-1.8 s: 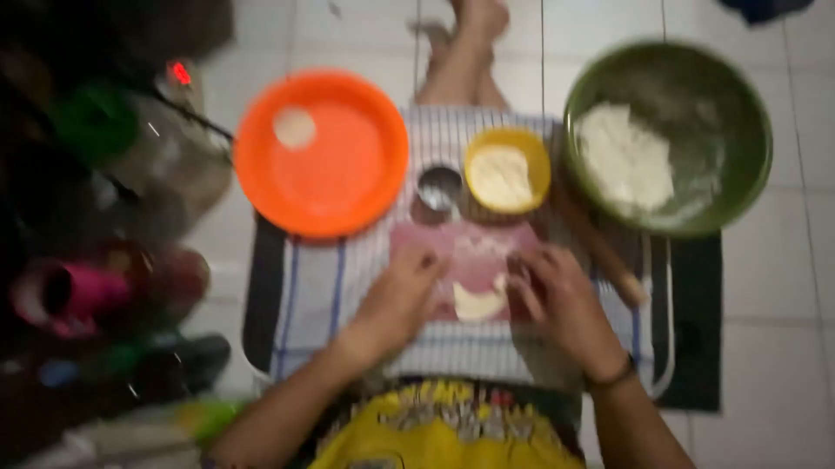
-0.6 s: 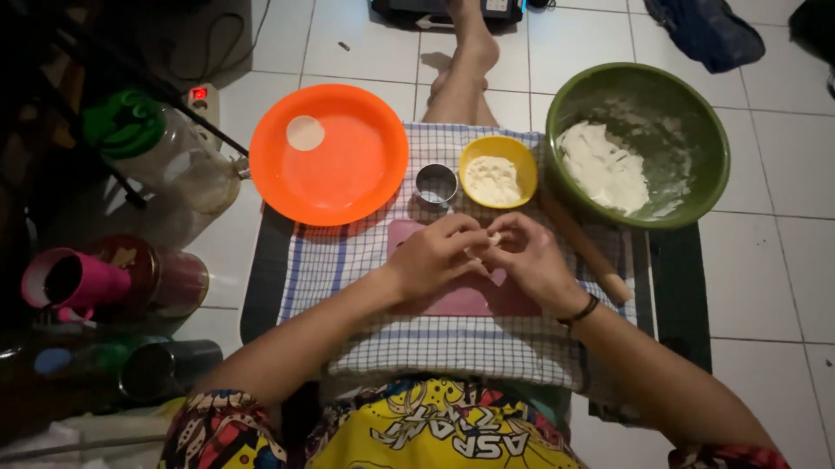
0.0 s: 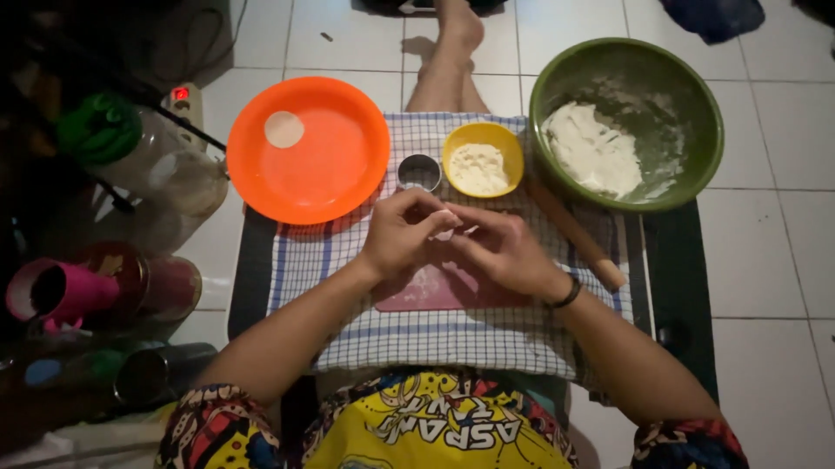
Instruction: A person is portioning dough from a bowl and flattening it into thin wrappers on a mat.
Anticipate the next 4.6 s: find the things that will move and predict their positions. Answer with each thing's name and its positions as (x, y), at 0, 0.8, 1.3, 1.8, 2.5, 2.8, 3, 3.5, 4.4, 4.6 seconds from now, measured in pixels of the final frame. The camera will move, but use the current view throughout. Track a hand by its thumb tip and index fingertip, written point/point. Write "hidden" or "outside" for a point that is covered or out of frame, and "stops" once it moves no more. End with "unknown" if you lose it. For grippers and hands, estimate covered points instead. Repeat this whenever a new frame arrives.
small piece of white dough: (445, 227) (443, 259) (447, 259) (446, 255) (441, 253) (439, 252) (437, 256) hidden hidden (449, 266)
left hand: (464, 219)/(457, 214) (444, 200)/(461, 232) (448, 222)/(453, 220) (445, 215)/(456, 220) (451, 219)/(460, 227) (444, 211)/(457, 226) (438, 204)/(455, 227) (438, 201)/(454, 224) (440, 204)/(455, 225) (441, 207)/(455, 226)
right hand: (450, 245)/(442, 210) (440, 260)/(424, 241) (445, 254)/(440, 251) (437, 270)/(430, 251) (442, 262)/(435, 267) (458, 251)/(430, 245) (451, 256)/(428, 251) (443, 260)/(434, 270) (441, 271)/(434, 275) (440, 267)/(436, 273)

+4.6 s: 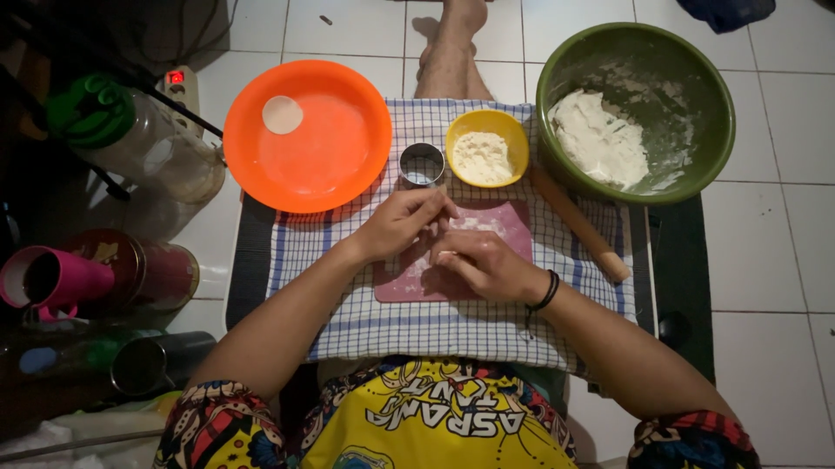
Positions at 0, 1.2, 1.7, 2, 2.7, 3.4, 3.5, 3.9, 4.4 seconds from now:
right hand: (439, 257)/(435, 263) (443, 257)/(417, 241) (434, 283)/(429, 261) (432, 281)/(430, 275) (433, 272)/(432, 267) (435, 271)/(429, 258) (435, 271)/(433, 263) (431, 274)/(434, 265) (432, 273)/(431, 271)

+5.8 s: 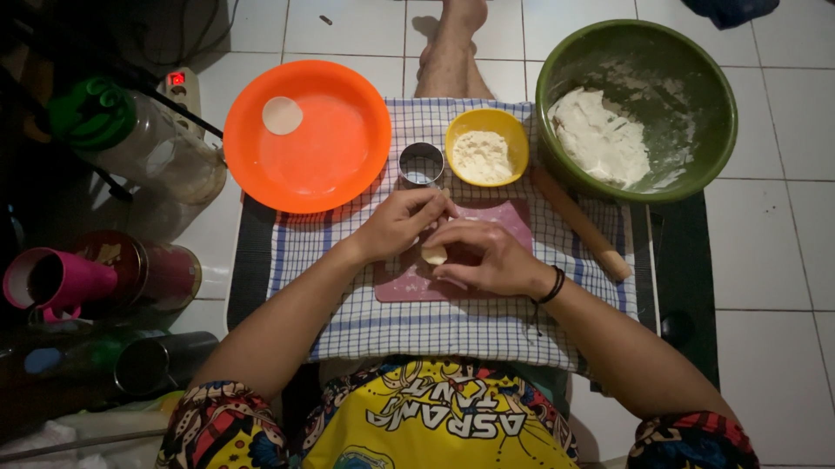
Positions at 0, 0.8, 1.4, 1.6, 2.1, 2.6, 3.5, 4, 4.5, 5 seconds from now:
right hand: (435, 274)/(429, 250) (435, 265)/(426, 260) (435, 266)/(425, 252) (436, 266)/(425, 255) (443, 256)/(430, 259) (439, 261)/(430, 259) (442, 257)/(432, 253) (436, 266)/(431, 263) (441, 261)/(435, 262) (433, 262)/(430, 248)

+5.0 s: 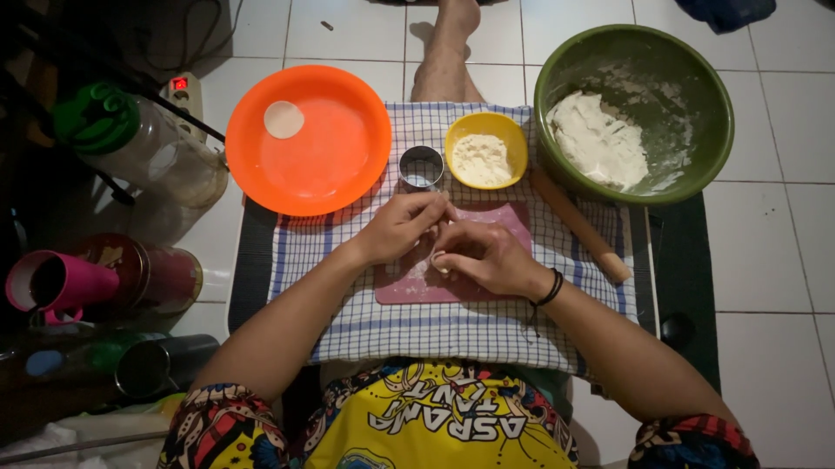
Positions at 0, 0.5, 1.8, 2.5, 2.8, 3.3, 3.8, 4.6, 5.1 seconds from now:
small piece of white dough: (441, 262) (435, 255) (436, 266) (432, 264) (437, 263) (439, 261) (437, 244) (463, 220) (459, 223)
left hand: (441, 198)/(454, 222) (445, 200)/(458, 221) (445, 202)/(458, 222) (444, 199)/(457, 221) (443, 201)/(456, 222) (444, 200)/(457, 220) (445, 197)/(454, 216) (460, 215)/(450, 237) (457, 216)/(450, 234)
right hand: (435, 265)/(431, 251) (434, 275)/(427, 246) (439, 269)/(433, 263) (442, 262)/(434, 261) (439, 271)/(432, 259) (441, 268)/(438, 262) (443, 257)/(436, 240) (465, 220)/(459, 194) (461, 220)/(459, 208)

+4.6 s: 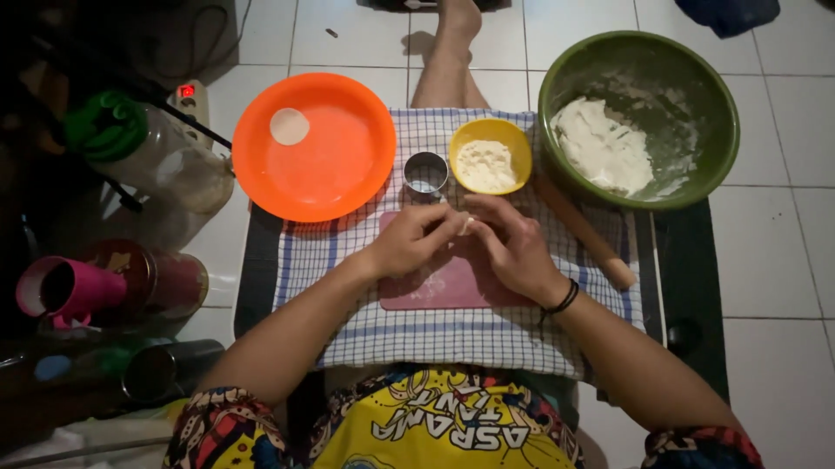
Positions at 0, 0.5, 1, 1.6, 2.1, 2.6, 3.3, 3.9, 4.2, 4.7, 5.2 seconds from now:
small piece of white dough: (466, 225) (462, 228) (464, 232) (459, 231) (456, 231) (456, 224) (456, 236) (464, 239) (466, 264) (463, 255) (460, 247)
left hand: (463, 220)/(453, 242) (460, 221)/(453, 239) (460, 226)/(454, 249) (469, 243)/(452, 250) (467, 241)/(451, 250) (463, 232)/(452, 242) (457, 232)/(457, 233) (460, 240)/(461, 233) (460, 258)/(466, 239) (490, 246)/(494, 223) (575, 123)/(589, 99)
right hand: (468, 225)/(462, 199) (464, 225)/(462, 213) (458, 235)/(469, 252) (462, 229)/(463, 251) (469, 225)/(462, 252) (467, 226)/(462, 245) (449, 250)/(462, 252) (454, 246)/(472, 261) (467, 279)/(479, 275) (577, 204)/(583, 204) (592, 124)/(595, 117)

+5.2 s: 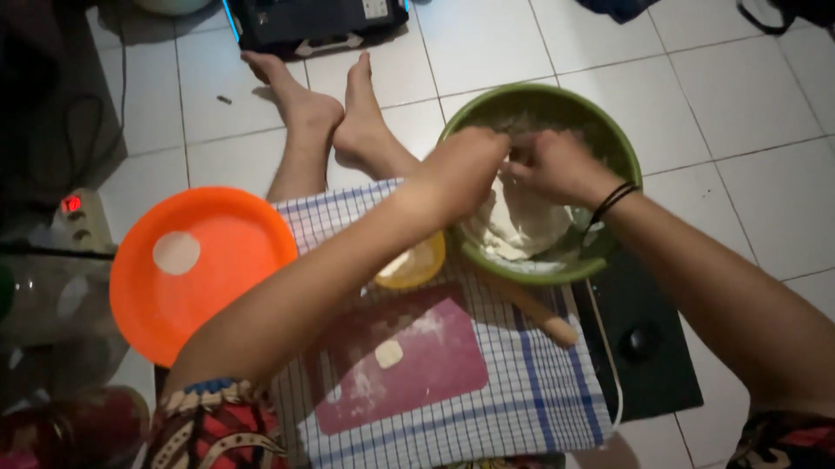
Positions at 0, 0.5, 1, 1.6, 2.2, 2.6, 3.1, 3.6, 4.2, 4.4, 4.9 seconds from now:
tiny pinch of dough: hidden hidden hidden (515, 144) (508, 195) hidden hidden hidden hidden hidden hidden
left hand: (487, 183)/(496, 158) (495, 192)/(492, 156) (494, 180)/(488, 176) (502, 190)/(488, 182) (471, 203)/(468, 198) (395, 373)/(397, 338) (395, 366)/(389, 345) (397, 375)/(392, 356) (381, 361)/(394, 329) (380, 344)/(403, 318) (393, 355)/(402, 312)
right hand: (508, 174)/(510, 163) (506, 170)/(507, 161) (509, 169)/(513, 169) (517, 156)/(513, 146) (512, 201)/(513, 186) (407, 363)/(395, 364) (424, 352)/(392, 343) (396, 369)/(390, 357) (386, 359)/(383, 365) (388, 355)/(375, 360) (386, 341)/(369, 346)

